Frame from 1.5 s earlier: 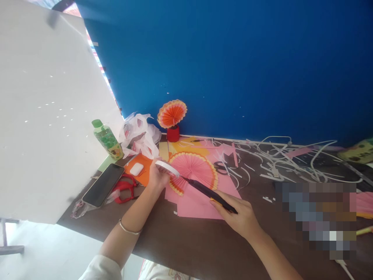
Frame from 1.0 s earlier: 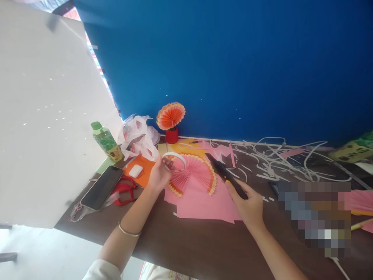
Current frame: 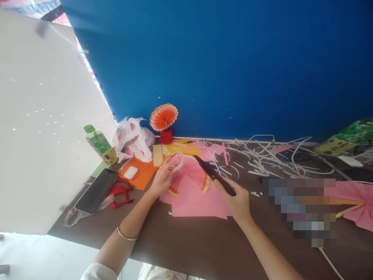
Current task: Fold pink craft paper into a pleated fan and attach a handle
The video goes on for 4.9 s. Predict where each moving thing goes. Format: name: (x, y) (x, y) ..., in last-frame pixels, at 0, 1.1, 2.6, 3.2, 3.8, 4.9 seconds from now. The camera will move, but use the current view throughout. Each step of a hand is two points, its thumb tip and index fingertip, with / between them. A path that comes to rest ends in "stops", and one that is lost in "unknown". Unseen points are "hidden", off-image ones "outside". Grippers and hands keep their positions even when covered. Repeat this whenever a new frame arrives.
white tape roll: (174, 163) (171, 171) (169, 167) (175, 168) (174, 164) (169, 157)
black utility knife: (216, 177) (208, 188) (205, 185) (208, 182) (210, 183) (209, 186)
left hand: (176, 171)/(177, 171) (165, 163)/(167, 172) (160, 160)/(158, 171) (175, 169)/(176, 175) (177, 171)/(178, 172) (170, 165)/(171, 167)
right hand: (216, 182)/(217, 176) (210, 193)/(209, 188) (209, 190)/(205, 191) (211, 188)/(208, 188) (213, 190)/(212, 184) (214, 189)/(212, 182)

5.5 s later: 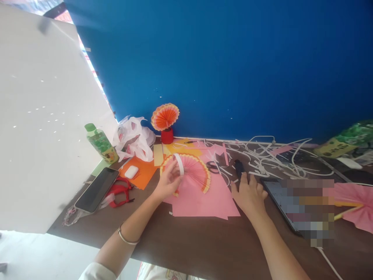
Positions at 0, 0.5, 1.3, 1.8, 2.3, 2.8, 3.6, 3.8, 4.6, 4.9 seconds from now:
white tape roll: (177, 166) (191, 185) (193, 189) (193, 189) (193, 190) (196, 193) (199, 193) (197, 192) (183, 173) (181, 171)
black utility knife: (240, 171) (244, 178) stops
left hand: (184, 176)/(180, 158) (192, 181)/(197, 177) (200, 191)/(200, 180) (202, 193)/(202, 182) (201, 192)/(201, 182) (203, 196)/(203, 191) (205, 203)/(207, 189) (205, 203)/(207, 188) (194, 194)/(196, 180) (191, 183)/(192, 180)
right hand: (235, 180)/(243, 172) (206, 199)/(199, 191) (209, 200)/(198, 195) (207, 199)/(200, 198) (209, 200)/(200, 198) (204, 198)/(202, 200) (208, 201)/(205, 194) (206, 203)/(206, 198) (222, 196)/(220, 196) (226, 196)/(223, 196)

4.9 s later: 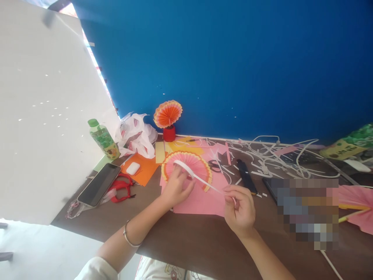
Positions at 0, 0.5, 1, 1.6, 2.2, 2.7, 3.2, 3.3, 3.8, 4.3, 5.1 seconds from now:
white tape roll: (183, 169) (182, 169) (180, 168) (172, 161) (173, 160) (175, 161) (151, 162) stops
pink pleated fan with orange and yellow rim: (187, 169) (187, 169) (187, 169) (187, 169) (187, 169) (187, 169) (187, 169) (187, 169) (191, 169) (195, 157) (201, 158)
strip of white tape: (209, 185) (207, 188) (203, 185) (195, 179) (195, 179) (195, 179) (220, 166) (220, 165) (216, 168) (207, 177) (199, 173)
left hand: (192, 181)/(194, 178) (191, 179)/(192, 183) (189, 178)/(192, 170) (181, 166)/(182, 159) (182, 167)/(184, 162) (177, 163)/(179, 161) (160, 166)/(161, 157) (165, 167)/(164, 160) (175, 181)/(177, 184) (196, 184)/(195, 184) (199, 187)/(197, 184)
right hand: (228, 195)/(225, 194) (227, 197)/(224, 197) (220, 198)/(217, 197) (210, 189)/(211, 190) (206, 190)/(208, 190) (207, 188)/(207, 190) (211, 184)/(225, 168) (211, 183)/(222, 169) (216, 182)/(216, 183) (205, 189)/(205, 191) (201, 186)/(199, 189)

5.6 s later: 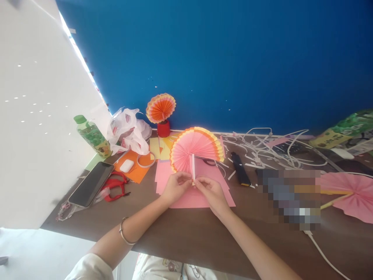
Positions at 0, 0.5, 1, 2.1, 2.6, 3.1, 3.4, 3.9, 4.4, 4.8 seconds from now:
pink pleated fan with orange and yellow rim: (196, 152) (197, 154) (198, 154) (207, 160) (207, 160) (211, 164) (212, 167) (214, 172) (212, 170) (207, 166)
strip of white tape: (194, 167) (194, 167) (197, 168) (202, 176) (202, 175) (203, 179) (203, 182) (203, 188) (201, 184) (199, 177)
left hand: (192, 181)/(191, 178) (193, 181)/(190, 177) (194, 180)/(184, 179) (197, 187)/(187, 182) (201, 187)/(191, 184) (201, 194)/(193, 188) (201, 196)/(194, 191) (199, 203)/(196, 197) (194, 201)/(194, 195) (192, 190)/(194, 189)
right hand: (194, 181)/(194, 183) (194, 181)/(194, 183) (194, 180)/(197, 182) (201, 174)/(203, 176) (200, 175)/(202, 176) (205, 173)/(205, 171) (207, 172)/(206, 170) (206, 174)/(211, 180) (210, 171)/(210, 171) (205, 171)/(203, 167)

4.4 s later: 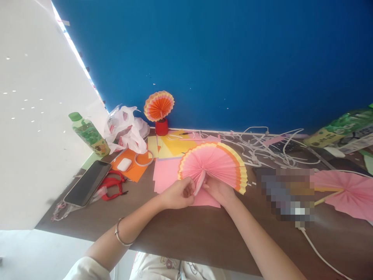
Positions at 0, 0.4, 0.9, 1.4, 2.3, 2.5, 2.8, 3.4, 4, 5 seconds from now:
white tape roll: (144, 157) (144, 157) (144, 158) (190, 181) (188, 178) (187, 177) (186, 176) (184, 168) (187, 173) (186, 174)
pink pleated fan with orange and yellow rim: (210, 169) (204, 165) (201, 163) (205, 162) stops
strip of white tape: (199, 183) (197, 175) hidden hidden hidden hidden hidden hidden hidden hidden
left hand: (192, 199)/(192, 194) (190, 188)/(192, 187) (154, 159)/(153, 158) (193, 185)/(197, 176) (186, 180)/(195, 179) (186, 181)/(195, 181) (188, 185)/(195, 185) (187, 180)/(190, 178) (189, 186)/(194, 182) (191, 185)/(193, 183)
right hand: (208, 169)/(209, 170) (203, 170)/(201, 166) (207, 173)/(207, 166) (200, 181)/(192, 173) (200, 185)/(192, 179) (201, 186)/(191, 181) (200, 186)/(190, 185) (200, 179)/(198, 178) (197, 179)/(197, 181) (198, 182)/(200, 181)

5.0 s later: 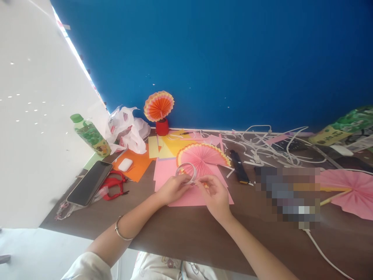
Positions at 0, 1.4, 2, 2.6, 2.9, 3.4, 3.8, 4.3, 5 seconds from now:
white tape roll: (186, 174) (199, 177) (188, 176) (184, 177) (185, 178) (176, 164) (179, 170) (178, 173) (169, 164)
left hand: (191, 185)/(193, 182) (192, 190)/(197, 186) (194, 188)/(190, 190) (195, 191)/(191, 189) (195, 190)/(193, 189) (173, 173)/(181, 175) (174, 162)/(178, 157) (183, 173)/(184, 176) (176, 167)/(176, 166)
right hand: (198, 182)/(200, 181) (208, 173)/(207, 169) (201, 185)/(194, 177) (199, 188)/(192, 181) (200, 185)/(194, 180) (215, 173)/(214, 170) (208, 182)/(204, 180) (202, 186)/(199, 184) (195, 186)/(193, 187)

